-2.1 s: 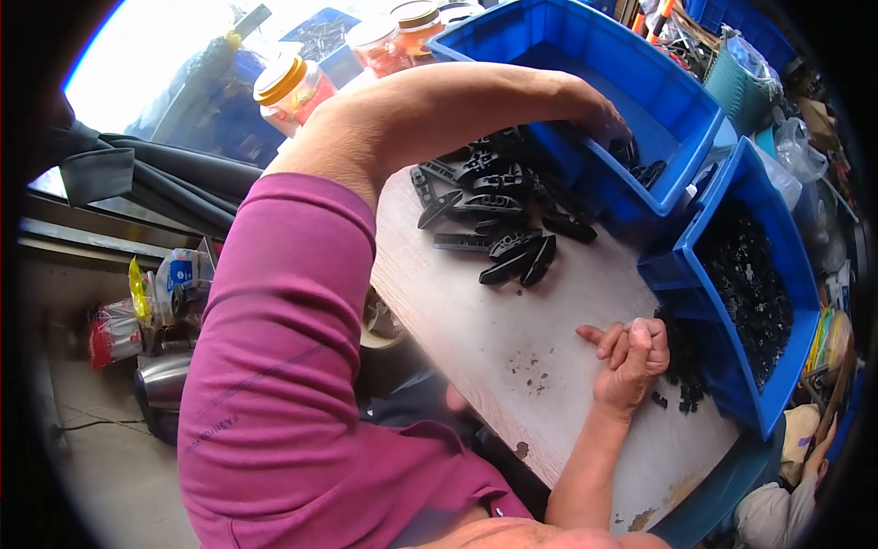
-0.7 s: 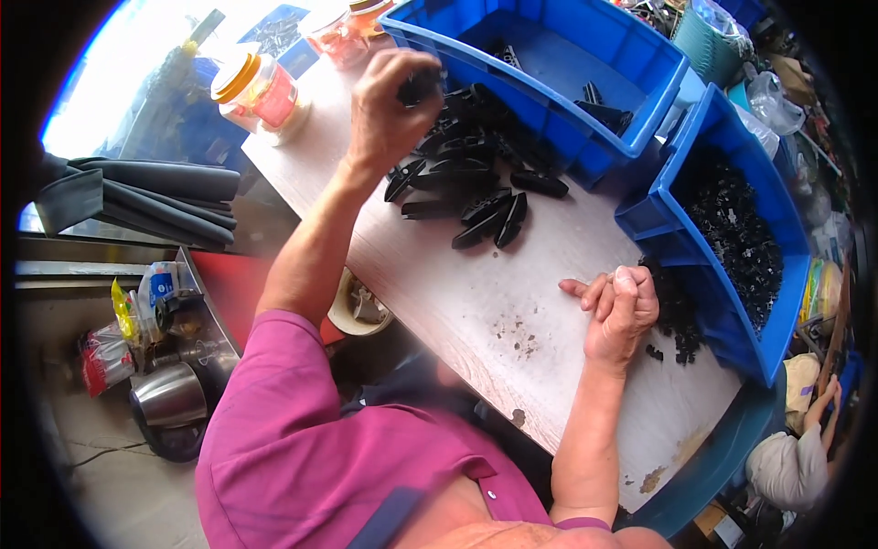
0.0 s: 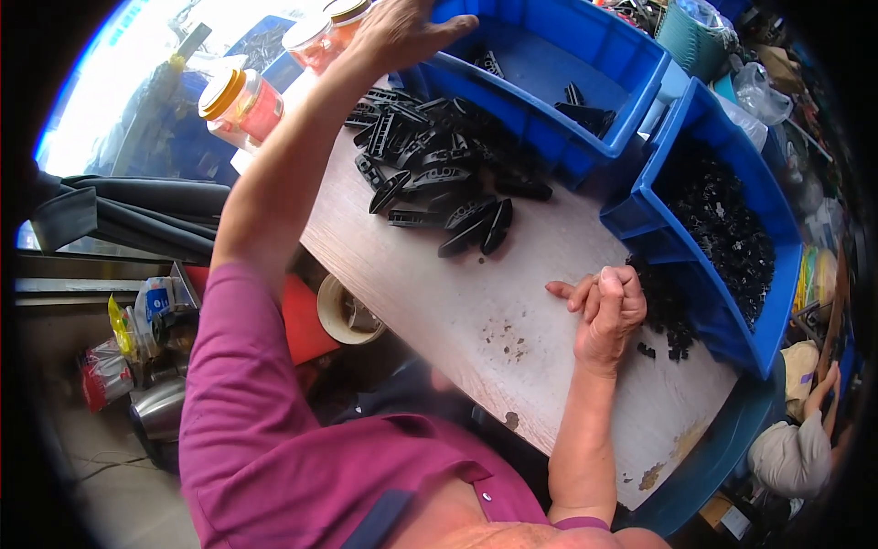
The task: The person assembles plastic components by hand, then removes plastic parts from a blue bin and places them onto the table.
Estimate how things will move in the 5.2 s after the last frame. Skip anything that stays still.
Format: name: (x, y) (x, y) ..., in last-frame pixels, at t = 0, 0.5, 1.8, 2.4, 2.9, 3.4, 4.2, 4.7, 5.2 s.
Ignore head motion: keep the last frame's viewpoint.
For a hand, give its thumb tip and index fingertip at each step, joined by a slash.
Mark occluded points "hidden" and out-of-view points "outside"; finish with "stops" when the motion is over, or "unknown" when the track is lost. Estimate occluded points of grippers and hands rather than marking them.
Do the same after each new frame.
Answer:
handful of long black plastic parts: (484, 62) hidden hidden hidden hidden (536, 87) (506, 51) (467, 147) hidden
left hand: (472, 11)/outside (537, 71)/(557, 47) (552, 119)/(545, 117) (554, 107)/(550, 104) (551, 106)/(549, 103) (563, 111)/(563, 108) (542, 38)/(520, 14) (480, 143)/(486, 110) (568, 97)/(566, 44)

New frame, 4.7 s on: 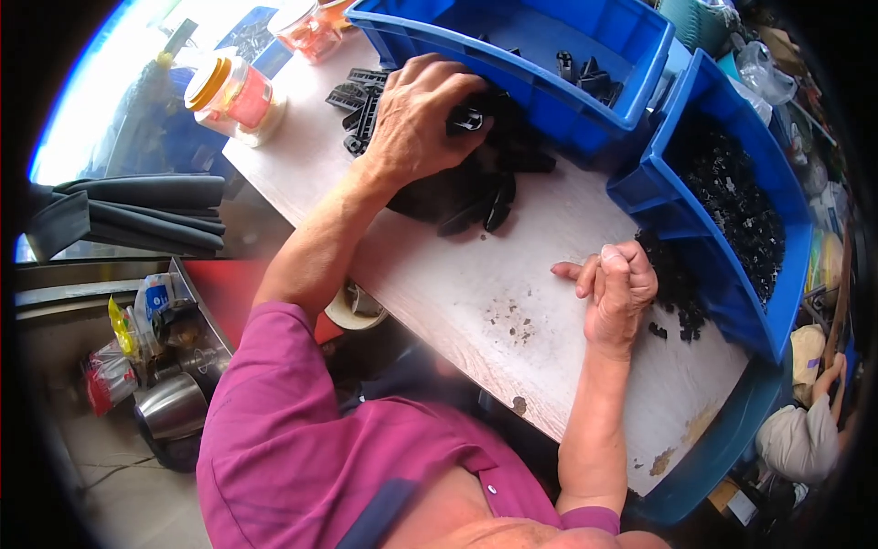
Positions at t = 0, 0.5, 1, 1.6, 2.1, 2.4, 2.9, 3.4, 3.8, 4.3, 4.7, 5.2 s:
handful of long black plastic parts: (590, 80) (590, 80) (603, 90) (575, 66) (532, 41) (524, 130) hidden hidden hidden hidden hidden hidden
handful of long black plastic parts: hidden hidden hidden hidden hidden hidden (497, 51) (537, 72) (552, 84) (574, 84) hidden hidden
left hand: (479, 115)/(485, 81) (571, 66)/(566, 12) (586, 111)/(618, 74) (624, 70)/(612, 50) (537, 71)/(551, 40) (517, 143)/(542, 127) (475, 4)/outside (590, 92)/(544, 74) (585, 120)/(574, 95) (600, 126)/(596, 114) (615, 128)/(608, 125) (607, 132)/(607, 140)

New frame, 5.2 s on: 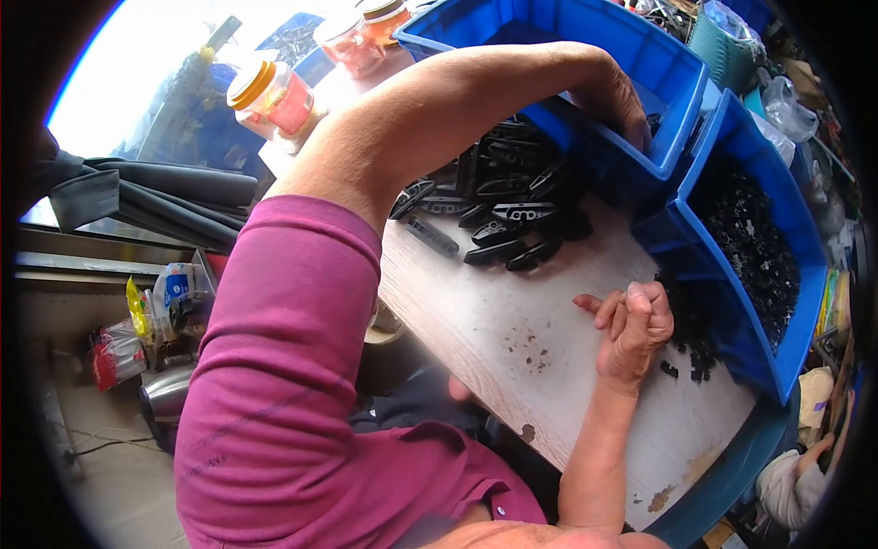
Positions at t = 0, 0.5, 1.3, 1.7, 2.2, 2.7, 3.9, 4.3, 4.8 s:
handful of long black plastic parts: hidden hidden (639, 137) (633, 134) (603, 66) (484, 109) hidden hidden hidden
handful of long black plastic parts: hidden hidden hidden hidden (653, 133) (653, 133) (615, 127) (616, 126) (597, 123)
left hand: (637, 172)/(635, 179) (631, 168)/(636, 174) (627, 161)/(631, 164) (627, 159)/(629, 162) (628, 65)/(622, 60) (481, 113)/(476, 91) (635, 128)/(629, 121) (629, 137)/(641, 129) (614, 169)/(609, 164)

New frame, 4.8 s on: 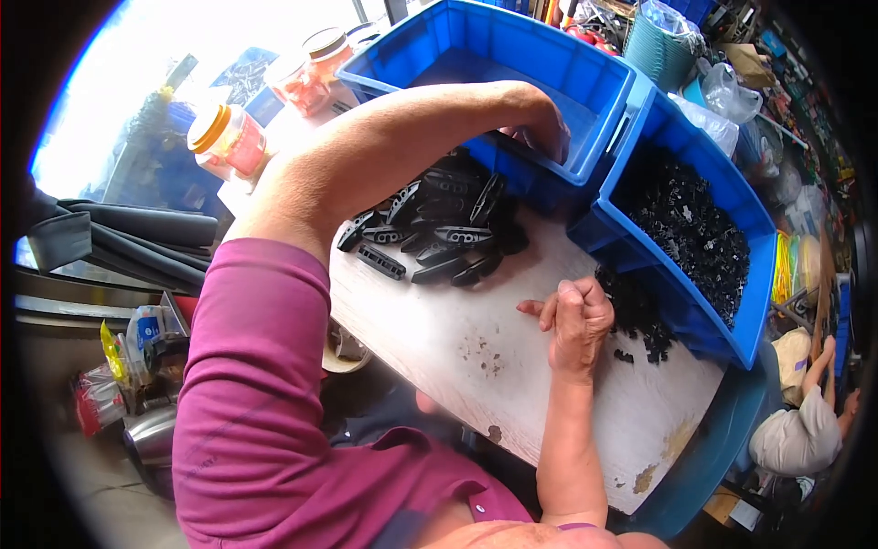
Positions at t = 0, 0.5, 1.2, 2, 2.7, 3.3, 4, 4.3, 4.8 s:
blue plastic bin: (501, 85) (501, 85) (501, 85) (501, 85) (501, 85) (501, 85) (501, 95) (498, 97) (457, 154)
handful of long black plastic parts: (528, 139) hidden hidden hidden (540, 101) (444, 172) hidden hidden hidden
left hand: (547, 179)/(543, 175) (452, 102)/(454, 99) (561, 179)/(567, 173) (553, 170)/(545, 174) (554, 118)/(554, 111) (444, 184)/(461, 139) (438, 130)/(445, 113) (431, 124)/(439, 108) (459, 235)/(460, 211)

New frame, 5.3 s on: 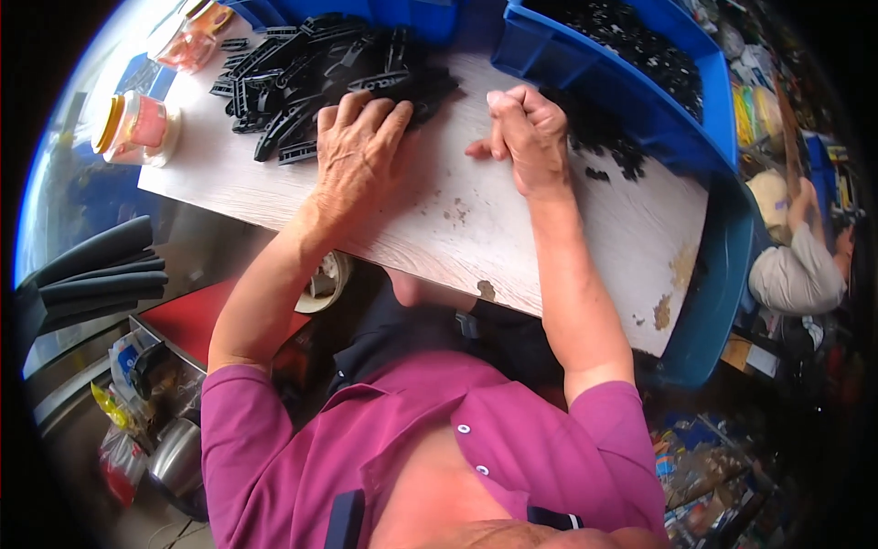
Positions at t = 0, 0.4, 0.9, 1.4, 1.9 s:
long black plastic part: (416, 115) (429, 128) (429, 139) stops
small black plastic clip: (597, 174) (595, 170) (594, 166) (596, 176) (575, 199)
left hand: (411, 134)/(409, 105) (424, 140)/(416, 114) (467, 235)/(472, 220) (546, 212)/(543, 182) (573, 187)/(571, 189)
right hand: (488, 99)/(492, 118) (556, 129)/(557, 121) (600, 170)/(607, 163) (600, 185)/(599, 184) (581, 207)/(579, 199)

